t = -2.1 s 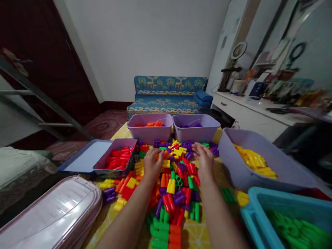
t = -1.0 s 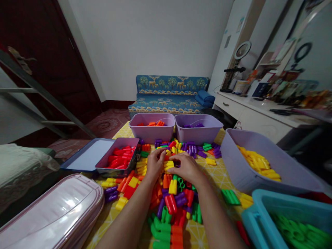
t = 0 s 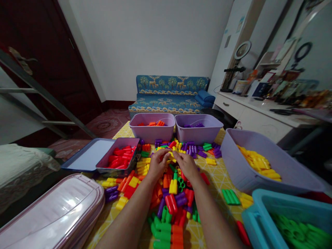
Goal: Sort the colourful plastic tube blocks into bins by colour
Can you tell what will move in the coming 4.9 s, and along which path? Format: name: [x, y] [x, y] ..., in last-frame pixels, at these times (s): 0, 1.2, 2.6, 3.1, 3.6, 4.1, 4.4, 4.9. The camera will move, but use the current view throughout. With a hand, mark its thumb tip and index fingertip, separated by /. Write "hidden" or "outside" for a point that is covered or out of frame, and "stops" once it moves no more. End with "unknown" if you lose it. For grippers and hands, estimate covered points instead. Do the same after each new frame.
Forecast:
yellow tube block: [172, 156] [162, 153] hidden hidden hidden hidden hidden hidden
bunch of purple tube blocks: hidden hidden [169, 155] [164, 151] [161, 149] [161, 151] stops
left hand: [170, 153]/[172, 152] [166, 155]/[160, 148] [168, 159]/[171, 149] [166, 151]/[169, 150] [163, 150]/[164, 146] [164, 153]/[165, 147] [165, 153]/[166, 148] [165, 153]/[165, 150]
right hand: [173, 151]/[173, 162] [187, 153]/[190, 148] [174, 158]/[171, 150] [175, 158]/[173, 153] [180, 145]/[178, 140] [176, 147]/[175, 145] [170, 160]/[168, 151] [191, 155]/[189, 152]

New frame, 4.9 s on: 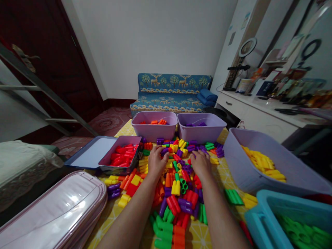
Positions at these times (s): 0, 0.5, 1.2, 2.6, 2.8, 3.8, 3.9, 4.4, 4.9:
bunch of purple tube blocks: hidden hidden hidden hidden hidden hidden hidden [175, 155] [171, 150]
left hand: [167, 152]/[167, 148] [167, 152]/[167, 149] [168, 150]/[168, 144] [149, 137]/[165, 135] [152, 139]/[166, 136] [168, 153]/[170, 152] [168, 154]/[170, 152] [177, 159]/[176, 149] [175, 155]/[172, 144]
right hand: [193, 154]/[192, 151] [185, 159]/[187, 154] [174, 153]/[176, 144] [162, 157]/[160, 145] [165, 157]/[161, 148] [195, 136]/[197, 131] [193, 143]/[195, 139] [177, 158]/[179, 149] [175, 158]/[174, 144]

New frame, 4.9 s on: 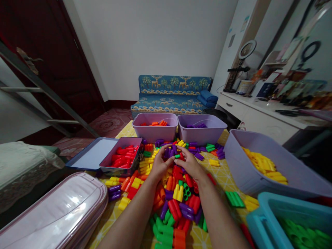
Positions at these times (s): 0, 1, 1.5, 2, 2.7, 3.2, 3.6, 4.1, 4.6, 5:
bunch of yellow tube blocks: hidden hidden hidden hidden hidden hidden [173, 151] [175, 148] [176, 148] [267, 147]
left hand: [176, 157]/[172, 145] [169, 151]/[165, 142] [172, 150]/[170, 145] [173, 148]/[163, 131] [163, 145]/[162, 142] [168, 148]/[165, 145] [176, 159]/[172, 145] [175, 156]/[173, 145] [173, 155]/[175, 150] [175, 156]/[176, 153]
right hand: [176, 160]/[175, 145] [179, 155]/[176, 147] [180, 147]/[176, 144] [188, 144]/[188, 140] [210, 146]/[208, 146] [187, 148]/[185, 150] [177, 155]/[177, 147] [171, 154]/[172, 158] [176, 149]/[180, 142] [251, 140]/[242, 138]

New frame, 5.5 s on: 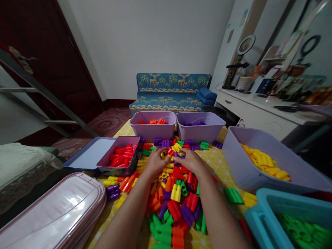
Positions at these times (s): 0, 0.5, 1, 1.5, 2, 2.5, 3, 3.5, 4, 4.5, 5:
joined green and orange tube blocks: [169, 237] [169, 237] [169, 237] [169, 237] [169, 237] [169, 237] [169, 237] [169, 237] [177, 212] [214, 178] hidden
purple tube block: [180, 155] [177, 150] [172, 150] [196, 122] hidden hidden hidden hidden hidden hidden hidden
pile of mixed colourful tube blocks: [175, 185] [175, 185] [175, 185] [175, 185] [175, 185] [173, 183] [171, 183] [172, 185] [171, 171] [181, 169] [175, 168]
left hand: [169, 157]/[167, 149] [169, 151]/[169, 150] [165, 148]/[167, 148] [163, 149]/[165, 149] [163, 150]/[165, 150] [162, 149]/[164, 148] [166, 149]/[167, 148] [148, 215]/[142, 184] [165, 216]/[167, 184] [176, 163]/[172, 152] [169, 156]/[170, 152]
right hand: [174, 158]/[178, 151] [175, 148]/[174, 144] [172, 151]/[172, 148] [189, 121]/[193, 120] [176, 152]/[176, 147] [167, 165]/[168, 152] [168, 159]/[171, 152] outside/[207, 207] [183, 209]/[188, 179] [208, 182]/[220, 173] [186, 161]/[188, 150]

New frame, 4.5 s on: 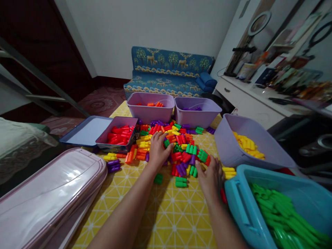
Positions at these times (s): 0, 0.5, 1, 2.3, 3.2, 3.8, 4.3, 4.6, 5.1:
green tube block: hidden hidden [191, 145] [243, 136] hidden hidden hidden hidden hidden
red tube block: hidden hidden hidden hidden hidden hidden [174, 139] [170, 138] [147, 125]
left hand: [172, 143]/[169, 134] [167, 137]/[167, 134] [168, 138]/[169, 136] [172, 146]/[172, 141] [172, 146]/[171, 137] [165, 137]/[164, 133] [174, 148]/[175, 132] [169, 140]/[169, 137] [145, 127]/[143, 124]
right hand: [199, 160]/[210, 154] [182, 142]/[184, 132] [184, 143]/[187, 142] [234, 136]/[234, 135] [177, 147]/[175, 138] [182, 142]/[182, 138] [178, 150]/[177, 134] [176, 148]/[175, 134] [179, 142]/[180, 135]

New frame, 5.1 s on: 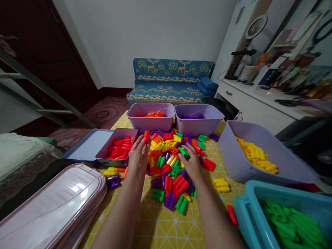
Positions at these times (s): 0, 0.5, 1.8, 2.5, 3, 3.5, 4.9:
bunch of green tube blocks: [184, 153] [184, 153] [181, 155] [187, 156] [190, 157] [217, 141] hidden
red tube block: [147, 137] hidden [123, 135] stops
red tube block: hidden hidden [153, 144] [155, 150] stops
left hand: [144, 140]/[142, 136] [127, 136]/[131, 131] [156, 144]/[155, 140] [158, 151]/[159, 145] stops
right hand: [181, 153]/[182, 146] [181, 153]/[181, 146] [177, 156]/[176, 148] [192, 151]/[198, 142] [190, 157]/[188, 151] [214, 140]/[214, 138] [173, 156]/[173, 147]

